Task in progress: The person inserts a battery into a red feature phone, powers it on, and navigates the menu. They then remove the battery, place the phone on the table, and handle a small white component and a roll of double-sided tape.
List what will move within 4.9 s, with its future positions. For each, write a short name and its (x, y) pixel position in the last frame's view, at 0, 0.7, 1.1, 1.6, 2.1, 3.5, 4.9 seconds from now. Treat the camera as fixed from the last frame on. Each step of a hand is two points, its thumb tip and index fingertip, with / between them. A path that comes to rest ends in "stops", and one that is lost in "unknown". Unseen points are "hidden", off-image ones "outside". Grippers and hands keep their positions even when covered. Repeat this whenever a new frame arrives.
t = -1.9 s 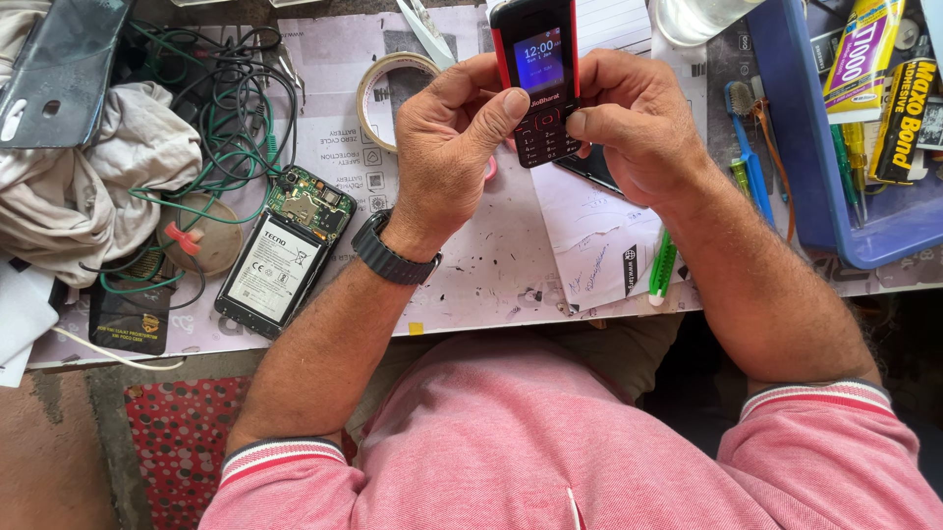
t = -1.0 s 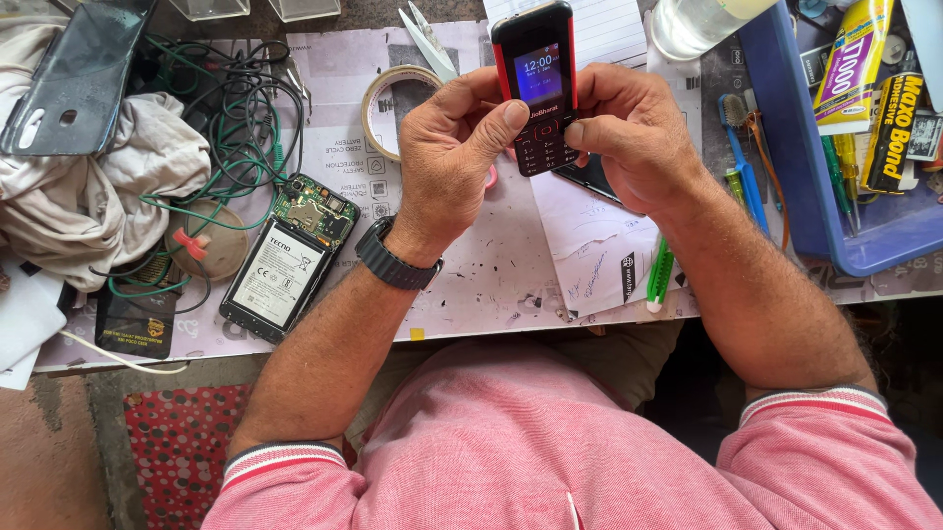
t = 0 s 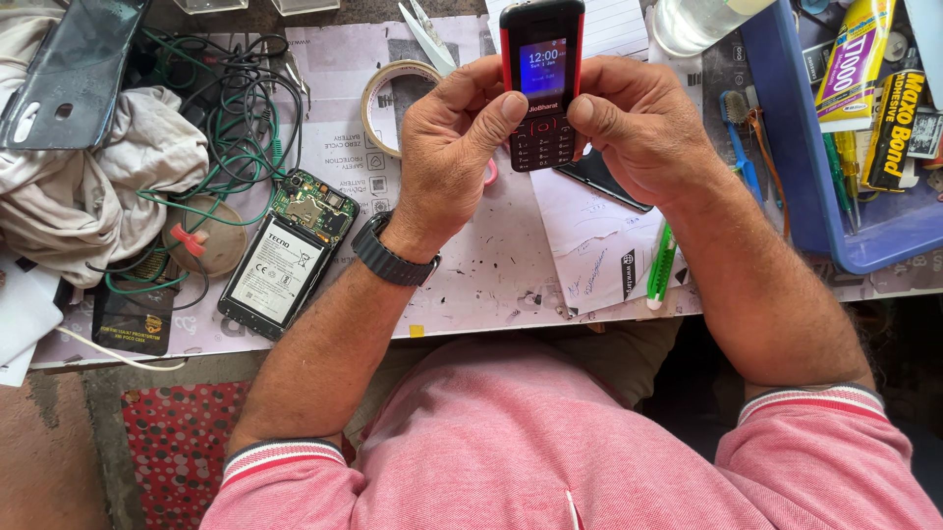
red and black feature phone: (542, 84) (547, 91) (548, 95) (548, 92) (550, 90) (499, 111) (536, 76)
left hand: (512, 107)/(519, 67) (519, 118)/(525, 82) (518, 119)/(522, 84) (518, 121)/(521, 80) (517, 120)/(525, 80) (450, 98)/(536, 76) (514, 119)/(519, 72)
right hand: (581, 107)/(550, 90) (587, 112)/(554, 96) (585, 115)/(555, 100) (586, 114)/(553, 98) (587, 112)/(556, 95) (561, 173)/(582, 184) (571, 128)/(559, 89)

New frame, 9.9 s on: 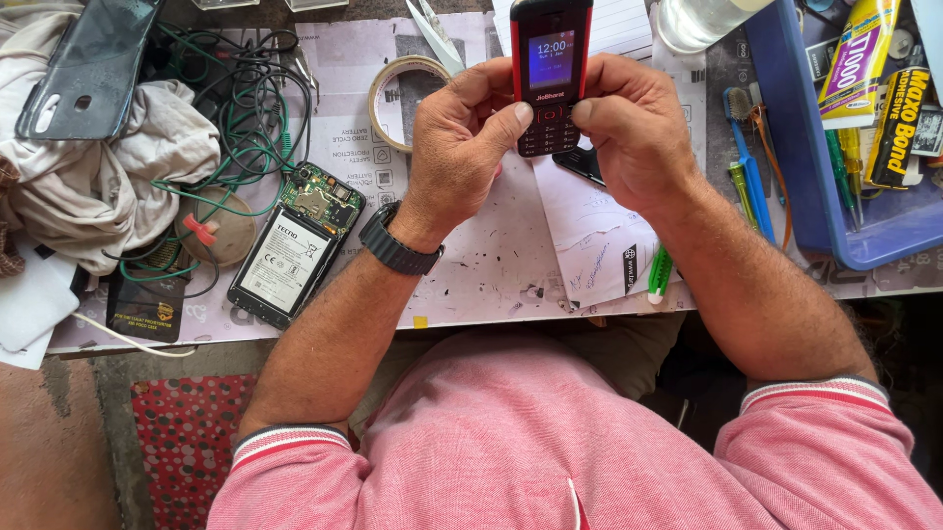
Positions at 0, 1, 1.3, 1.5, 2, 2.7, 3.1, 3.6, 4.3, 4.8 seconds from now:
left hand: (524, 111)/(529, 67) (517, 108)/(517, 74) (519, 111)/(516, 77) (519, 111)/(516, 78) (518, 112)/(515, 79) (518, 113)/(515, 81) (522, 107)/(519, 70) (517, 99)/(520, 62) stops

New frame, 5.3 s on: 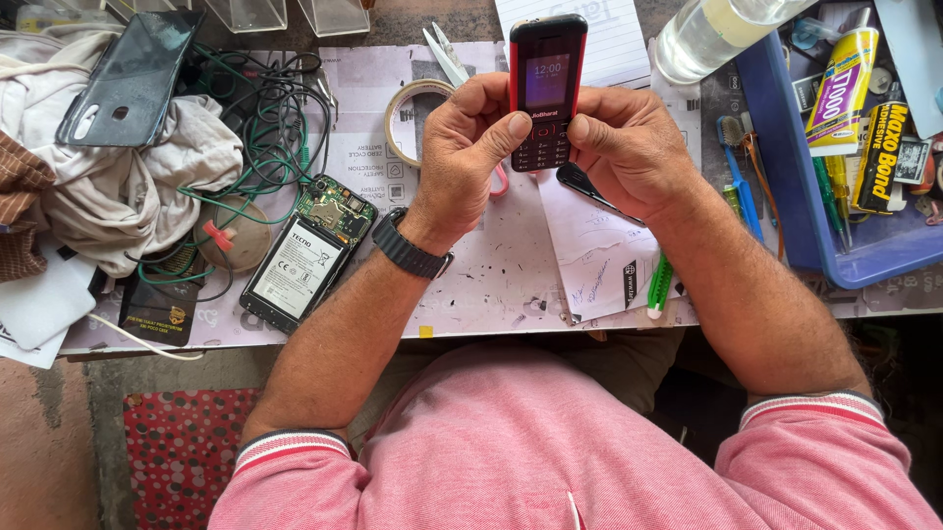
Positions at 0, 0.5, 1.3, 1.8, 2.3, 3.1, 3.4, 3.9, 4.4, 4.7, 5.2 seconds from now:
red and black feature phone: (545, 94) (547, 96) (546, 97) (543, 102) (533, 99) (545, 104) (557, 109) stops
right hand: (583, 123)/(554, 109) (583, 125)/(555, 108) (581, 129)/(554, 111) (579, 131)/(553, 114) (562, 141)/(543, 120) (564, 150)/(562, 121) (581, 147)/(570, 118) stops

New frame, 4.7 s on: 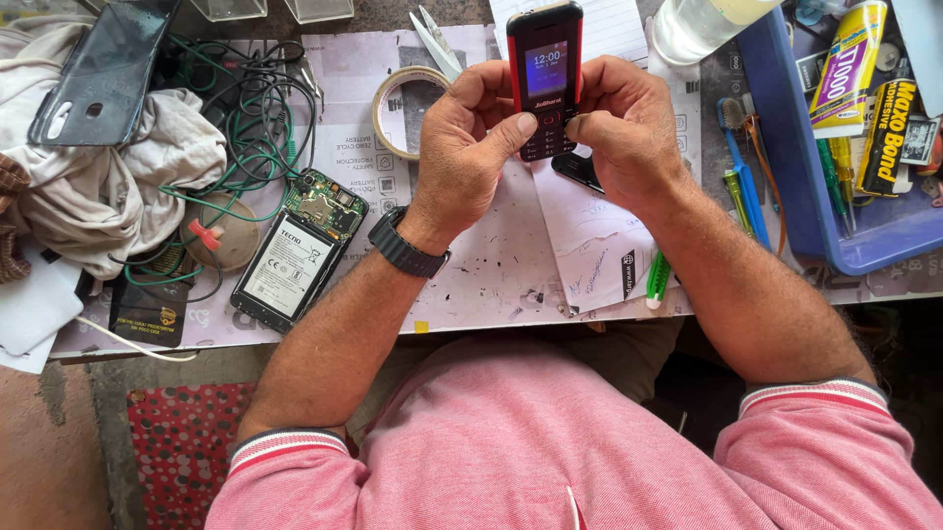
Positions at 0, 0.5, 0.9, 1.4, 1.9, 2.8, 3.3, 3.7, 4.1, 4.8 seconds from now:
red and black feature phone: (547, 81) (547, 83) (548, 84) (549, 83) (519, 167) (551, 86) (554, 90) (556, 78) (577, 88) (528, 115)
left hand: (530, 122)/(528, 78) (530, 121)/(528, 79) (532, 121)/(530, 79) (536, 113)/(536, 75) (498, 136)/(504, 157) (532, 101)/(537, 60) (529, 93)/(540, 68) (531, 79)/(552, 71) (551, 104)/(568, 91) (505, 104)/(517, 92)
right hand: (574, 127)/(563, 96) (573, 128)/(561, 97) (573, 129)/(564, 97) (574, 130)/(565, 97) (674, 242)/(696, 223) (575, 119)/(563, 101) (597, 93)/(567, 81) (595, 77)/(567, 61) (609, 102)/(598, 91) (567, 126)/(542, 104)

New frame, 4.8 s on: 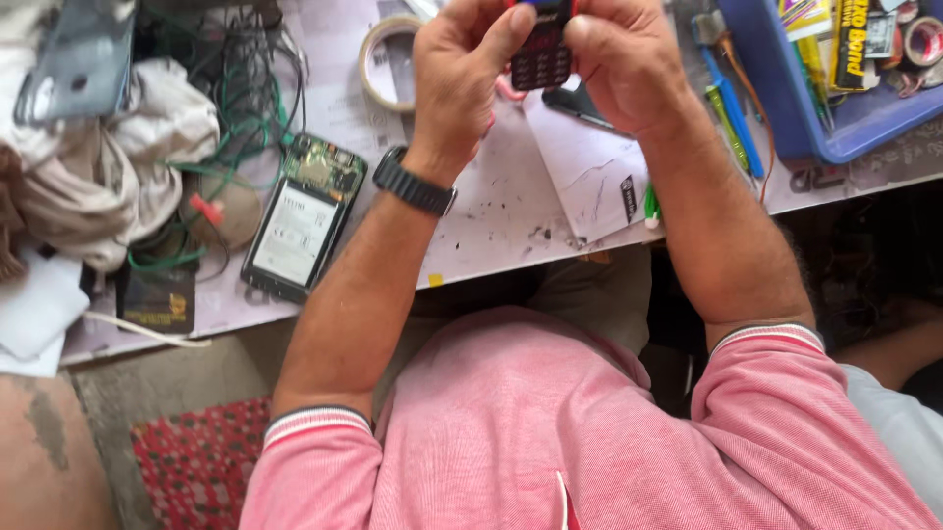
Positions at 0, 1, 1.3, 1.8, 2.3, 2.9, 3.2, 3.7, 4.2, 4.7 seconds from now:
red and black feature phone: (541, 26) (537, 2) (536, 5) (536, 7) (536, 10) (537, 13) stops
left hand: (518, 17)/(528, 8) (505, 18)/(521, 29) (508, 21)/(522, 28) (507, 27)/(525, 25) (510, 29)/(525, 31) (510, 31)/(528, 30) (511, 33)/(525, 36) (512, 34)/(523, 40) stops

